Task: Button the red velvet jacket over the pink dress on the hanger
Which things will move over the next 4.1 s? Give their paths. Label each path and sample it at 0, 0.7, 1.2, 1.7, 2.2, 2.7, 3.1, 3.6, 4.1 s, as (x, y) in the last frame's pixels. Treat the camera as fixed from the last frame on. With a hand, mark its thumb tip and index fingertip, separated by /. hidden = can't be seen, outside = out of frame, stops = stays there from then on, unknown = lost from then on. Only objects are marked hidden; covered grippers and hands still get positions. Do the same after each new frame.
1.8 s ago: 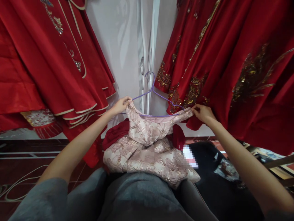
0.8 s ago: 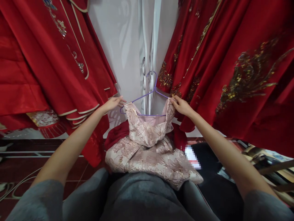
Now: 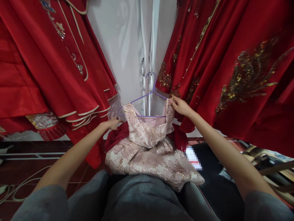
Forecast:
pink brocade dress: (149, 147) (150, 148) (151, 148) (149, 148) (150, 148) (149, 149) (145, 164) stops
red velvet jacket: (119, 134) (117, 134) (120, 124) (142, 109) (149, 108) (150, 107) (151, 109) (153, 110) (158, 124)
left hand: (118, 130)/(123, 123) (121, 127)/(117, 124) (126, 95)/(124, 96) (131, 99)/(132, 97) (125, 106)/(127, 102) (124, 107)/(127, 103) (123, 105)/(128, 103) (122, 108)/(123, 102) (140, 111)/(139, 110)
right hand: (170, 101)/(169, 102) (170, 101)/(169, 102) (171, 97)/(171, 104) (164, 94)/(161, 109) (169, 101)/(170, 99) (175, 99)/(171, 92) (193, 103)/(188, 98) (189, 111)/(191, 105) (153, 116)/(154, 112)

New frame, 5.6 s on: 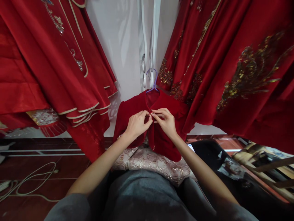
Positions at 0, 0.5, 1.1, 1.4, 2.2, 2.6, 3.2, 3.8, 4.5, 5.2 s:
left hand: (150, 118)/(150, 117) (151, 116)/(151, 116) (151, 118)/(152, 118) (150, 117)/(151, 117) (152, 116)/(152, 117) (152, 115)/(151, 116) (147, 120)/(149, 116) (141, 123)/(144, 129) (141, 129)/(138, 127) (137, 127)/(137, 123)
right hand: (154, 115)/(152, 111) (155, 115)/(153, 110) (153, 117)/(151, 112) (154, 116)/(152, 110) (154, 116)/(153, 109) (153, 115)/(152, 109) (154, 126)/(156, 111) (153, 128)/(152, 123) (141, 135)/(142, 130) (140, 125)/(139, 123)

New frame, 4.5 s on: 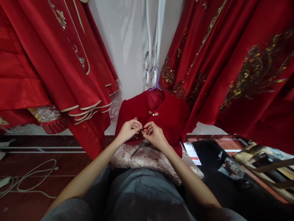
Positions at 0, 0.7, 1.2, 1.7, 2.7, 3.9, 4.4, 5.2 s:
left hand: (143, 127)/(141, 126) (139, 126)/(139, 122) (138, 123)/(138, 122) (133, 142)/(139, 138) (135, 134)/(135, 131) (135, 137)/(137, 137) (133, 135)/(134, 132) (138, 137)/(137, 137)
right hand: (143, 133)/(145, 128) (143, 124)/(141, 121) (141, 122)/(140, 121) (147, 134)/(145, 133) (150, 141)/(146, 140) (140, 136)/(138, 134) (144, 135)/(143, 132) (141, 140)/(142, 138)

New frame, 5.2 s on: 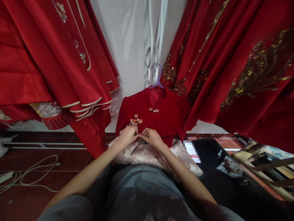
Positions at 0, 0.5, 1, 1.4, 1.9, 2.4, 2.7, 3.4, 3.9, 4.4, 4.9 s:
pink brocade dress: (147, 155) (147, 155) (147, 155) (147, 155) (147, 155) (147, 155) (147, 155) (147, 155) (152, 140) stops
red velvet jacket: (154, 117) (154, 117) (154, 117) (155, 117) (157, 119) (158, 118) (158, 119) (157, 99) (131, 116) stops
left hand: (138, 135)/(137, 134) (137, 122)/(140, 120) (139, 118)/(139, 119) (141, 116)/(141, 117) (154, 111)/(155, 108) (156, 110)/(157, 110) (151, 106)/(153, 101) (130, 95)/(125, 93) (132, 100)/(133, 98) (131, 99)/(133, 99) (130, 98)/(131, 99)
right hand: (141, 137)/(142, 135) (147, 141)/(148, 140) (148, 139)/(149, 139) (149, 138)/(150, 138) (156, 138)/(155, 136) (157, 134)/(156, 133) (158, 107)/(158, 109) (181, 93)/(186, 95) (184, 102)/(183, 102) (183, 103)/(182, 100) (187, 100)/(185, 100)

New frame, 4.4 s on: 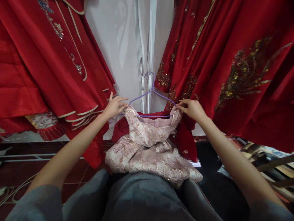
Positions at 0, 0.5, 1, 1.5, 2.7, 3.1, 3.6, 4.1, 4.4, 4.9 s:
pink brocade dress: (149, 147) (149, 147) (149, 152) (153, 152) (153, 153) (151, 154) (152, 153) (152, 153) (151, 149) (149, 147)
left hand: (127, 106)/(129, 106) (126, 106)/(127, 106) (122, 126)/(122, 129) (151, 130)/(151, 130) (157, 137)/(157, 137) (154, 135)/(154, 136) (154, 135)/(154, 136) (157, 134)/(156, 134) (130, 112)/(128, 112) (118, 112)/(117, 113)
right hand: (178, 107)/(177, 105) (181, 105)/(179, 105) (187, 128)/(185, 130) (178, 110)/(176, 111) (175, 101)/(174, 102) (172, 106)/(173, 101) (188, 109)/(188, 109) (173, 104)/(173, 105) (176, 102)/(174, 103) (176, 101)/(174, 102)

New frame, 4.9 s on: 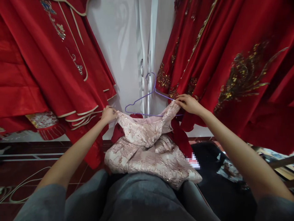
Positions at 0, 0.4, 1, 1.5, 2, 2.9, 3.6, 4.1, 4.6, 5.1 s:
red velvet jacket: (119, 132) (119, 132) (119, 132) (119, 132) (119, 132) (118, 133) (119, 130) (118, 125) (141, 111) (144, 110)
left hand: (118, 112)/(117, 113) (121, 108)/(120, 109) (118, 108)/(118, 107) (136, 102)/(136, 103) (124, 117)/(125, 116) (122, 129)/(118, 127) (125, 119)/(123, 119) (128, 99)/(126, 100) (131, 98)/(129, 98) (129, 97)/(127, 97)
right hand: (176, 102)/(174, 103) (176, 102)/(174, 102) (176, 102)/(174, 102) (173, 104)/(171, 104) (173, 104)/(171, 104) (174, 104)/(172, 104) (174, 104)/(172, 104) (173, 105)/(172, 105) (165, 104)/(164, 109) (161, 109)/(161, 106)

